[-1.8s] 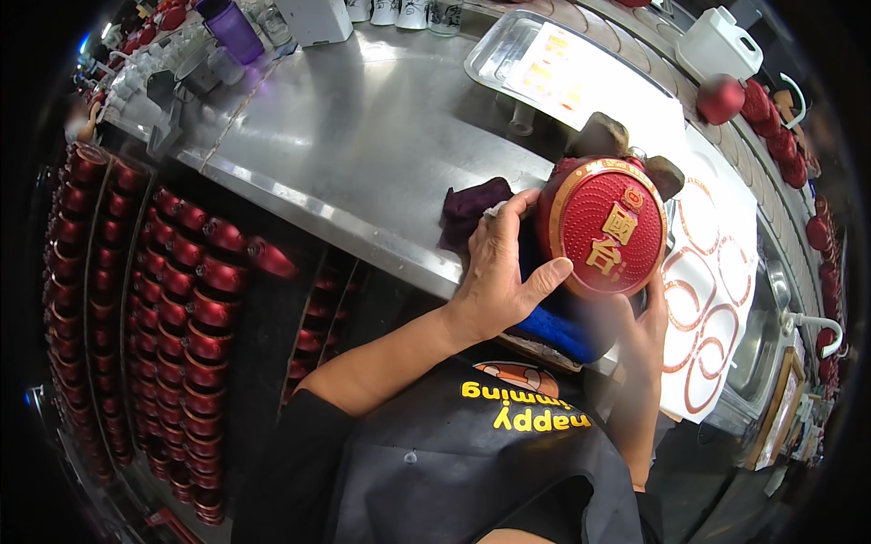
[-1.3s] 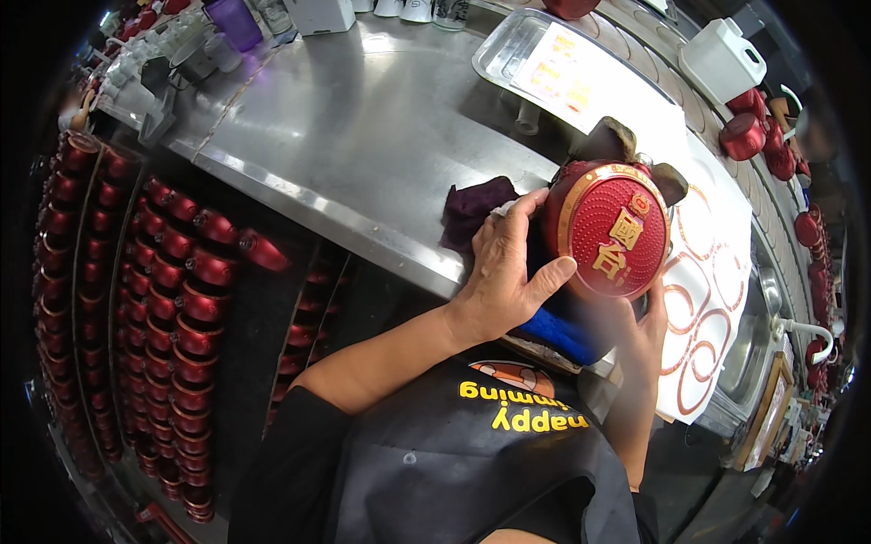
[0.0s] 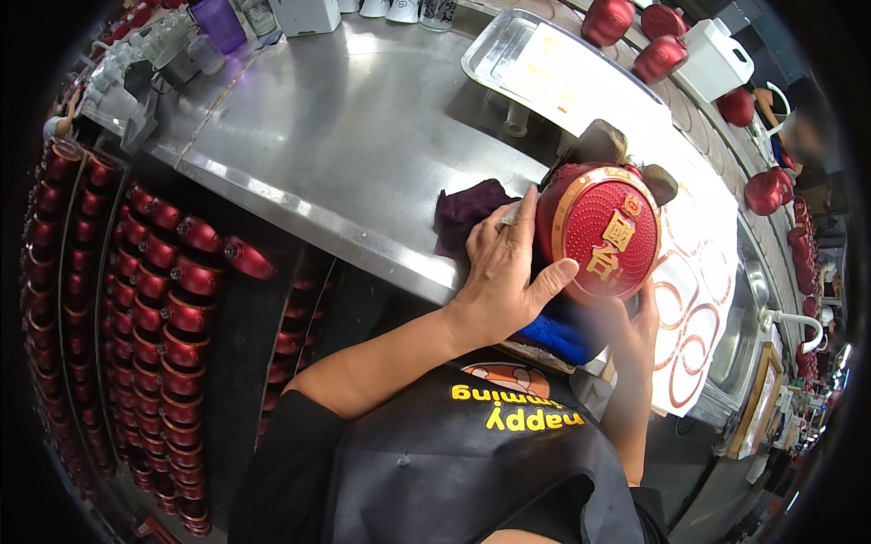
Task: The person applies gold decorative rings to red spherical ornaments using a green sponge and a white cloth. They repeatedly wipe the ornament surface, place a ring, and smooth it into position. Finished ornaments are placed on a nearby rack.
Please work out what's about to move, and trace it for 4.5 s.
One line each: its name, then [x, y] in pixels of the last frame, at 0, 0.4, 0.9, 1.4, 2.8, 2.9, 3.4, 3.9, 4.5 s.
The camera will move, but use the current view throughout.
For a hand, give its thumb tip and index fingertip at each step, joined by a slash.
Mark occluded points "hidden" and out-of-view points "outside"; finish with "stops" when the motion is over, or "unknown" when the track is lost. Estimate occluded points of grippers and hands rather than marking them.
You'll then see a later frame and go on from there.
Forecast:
red round bottle with gold ring: [600, 231] [600, 232] [598, 234] [592, 231] [597, 232] [598, 232] [597, 232] [591, 232] [578, 218]
left hand: [574, 275]/[524, 191] [568, 265]/[525, 190] [564, 253]/[527, 187] [560, 278]/[521, 186] [545, 234]/[539, 186] [544, 231]/[541, 186] [549, 275]/[528, 187] [550, 331]/[566, 243] [544, 355]/[585, 311]
right hand: [606, 296]/[628, 250] [607, 296]/[627, 252] [606, 295]/[628, 251] [578, 298]/[634, 253] [587, 298]/[634, 252] [588, 297]/[634, 253] [591, 298]/[634, 252] [605, 302]/[630, 249] [611, 304]/[635, 265]

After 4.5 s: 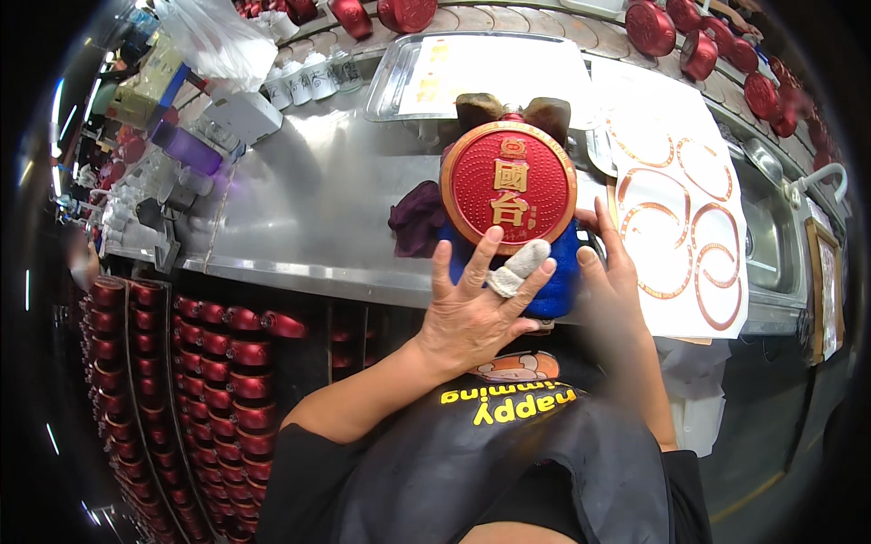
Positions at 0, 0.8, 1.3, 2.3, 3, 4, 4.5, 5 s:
red round bottle with gold ring: [509, 185] [511, 198] [511, 196] [524, 197] [520, 203] [521, 190] [517, 192] [512, 195]
green scraper: [595, 246] [620, 201] [522, 169] [551, 116] [582, 147] [611, 183] [594, 211] [523, 296]
left hand: [533, 322]/[547, 264] [514, 165]/[509, 119] [473, 249]/[433, 178] [454, 168]/[471, 155] [484, 146]/[489, 146] [545, 244]/[550, 185] [524, 244]/[530, 179] [504, 274]/[428, 176]
right hand: [576, 248]/[594, 201] [616, 195]/[616, 182] [514, 175]/[522, 155] [539, 98]/[546, 92] [575, 127]/[576, 123] [606, 169]/[606, 163] [591, 207]/[596, 195] [546, 287]/[540, 275]

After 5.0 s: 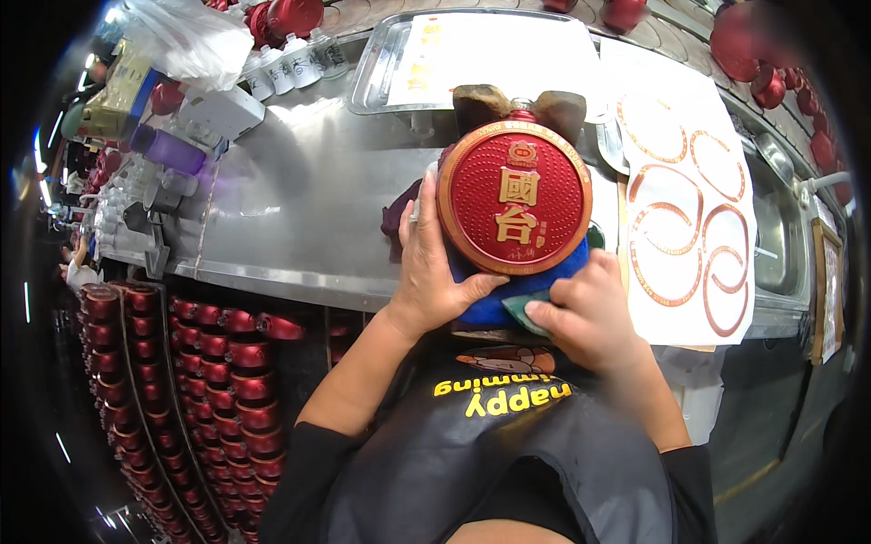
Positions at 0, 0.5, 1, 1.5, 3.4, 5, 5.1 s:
red round bottle with gold ring: [516, 196] [511, 197] [497, 197] [496, 199] [538, 212] stops
green scraper: [528, 310] [572, 262] hidden hidden [602, 236] [647, 252] [655, 259]
purple cloth: [400, 218] [400, 218] [400, 218] [400, 218] [550, 159] hidden hidden
left hand: [507, 283]/[422, 177] [496, 271]/[428, 171] [510, 266]/[436, 171] [498, 266]/[441, 173] [518, 169]/[522, 158] [582, 211]/[589, 199] [568, 298]/[576, 287]
right hand: [552, 299]/[547, 291] [591, 264]/[589, 246] [560, 286]/[548, 267] [556, 285]/[544, 266] [602, 232]/[602, 226] [650, 249]/[642, 241] [663, 255]/[656, 243]

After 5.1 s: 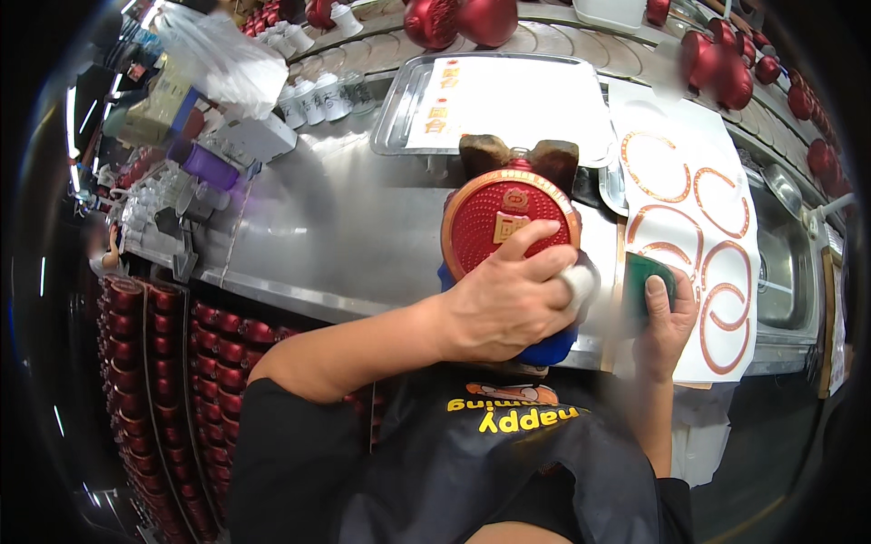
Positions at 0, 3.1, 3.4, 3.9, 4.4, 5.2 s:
red round bottle with gold ring: [510, 228] [272, 338] [295, 359] stops
red round bottle: hidden [703, 75] [543, 203] [517, 214] [510, 217] [511, 219]
green scraper: [645, 284] hidden [613, 132] hidden hidden hidden
gold character decal: hidden hidden hidden hidden [566, 118] [619, 87]
left hand: [556, 318]/[565, 308] [273, 309]/[255, 306] [555, 270]/[497, 141] [489, 180]/[498, 170] [490, 201]/[499, 181] [476, 199]/[495, 183]
right hand: [652, 280]/[647, 269] [722, 32]/[710, 9] [578, 135]/[593, 134] [594, 109]/[572, 97] [592, 117]/[577, 122] [622, 74]/[633, 80]

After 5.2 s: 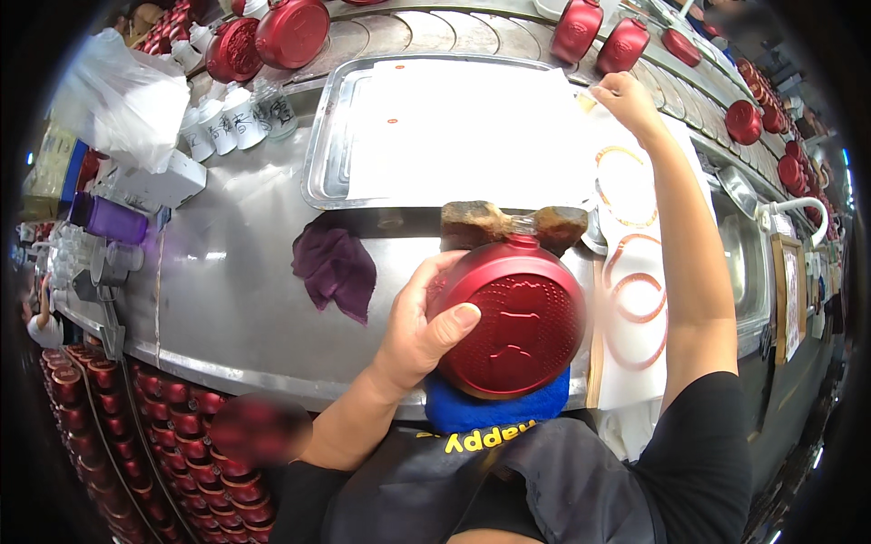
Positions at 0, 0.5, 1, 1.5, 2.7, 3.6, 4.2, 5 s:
gold character decal: [585, 101] [639, 153] [555, 361] [516, 333] [517, 335] [513, 330] [513, 325] [516, 340]
left hand: [475, 311]/[473, 254] [470, 295]/[466, 251] [468, 285]/[455, 239] [511, 356]/[435, 274] [509, 344]/[434, 263] [518, 290]/[467, 240] [508, 350]/[444, 248] [526, 411]/[530, 326]
right hand: [592, 88]/[601, 93] [642, 137]/[647, 136] [585, 314]/[597, 304] [537, 290]/[547, 284] [572, 270]/[577, 242] [549, 303]/[563, 248] [528, 348]/[581, 259] [566, 261]/[576, 246]

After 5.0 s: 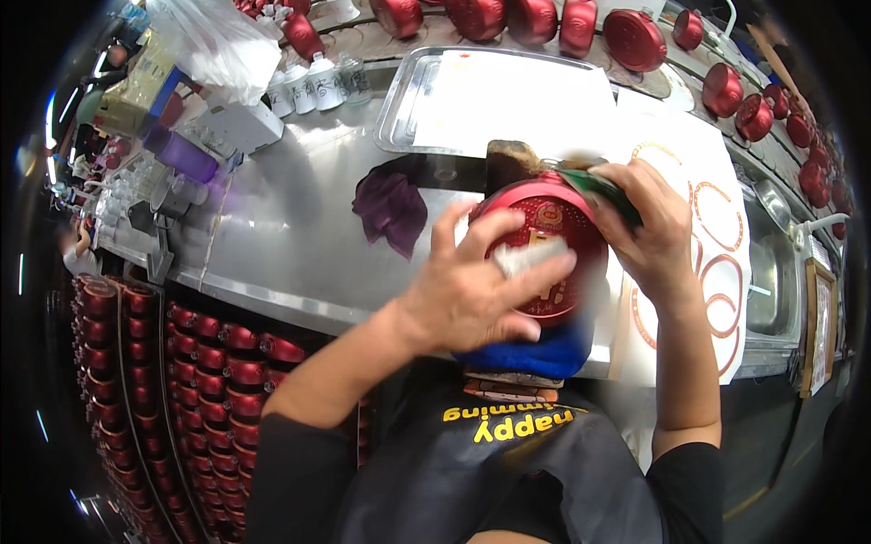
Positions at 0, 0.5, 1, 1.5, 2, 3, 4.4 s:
red round bottle: [539, 250] [532, 252] [537, 251] [516, 262] [497, 265] [492, 257] [546, 256]
green scraper: [599, 192] [556, 242] [530, 356] [595, 290] [595, 290] [595, 290] hidden
gold ring decal: [717, 215] [717, 215] [717, 215] [717, 215] [729, 214] [777, 242] [576, 246]
left hand: [546, 337]/[558, 260] [505, 319]/[447, 218] [477, 323]/[445, 227] [459, 310]/[432, 229] [447, 306]/[425, 238] [448, 297]/[427, 231] [529, 227]/[515, 226]
right hand: [591, 199]/[598, 181] [552, 250]/[544, 240] [564, 363]/[553, 351] [748, 254]/[752, 243] [735, 243]/[742, 253] [773, 229]/[766, 237] [597, 251]/[605, 253]

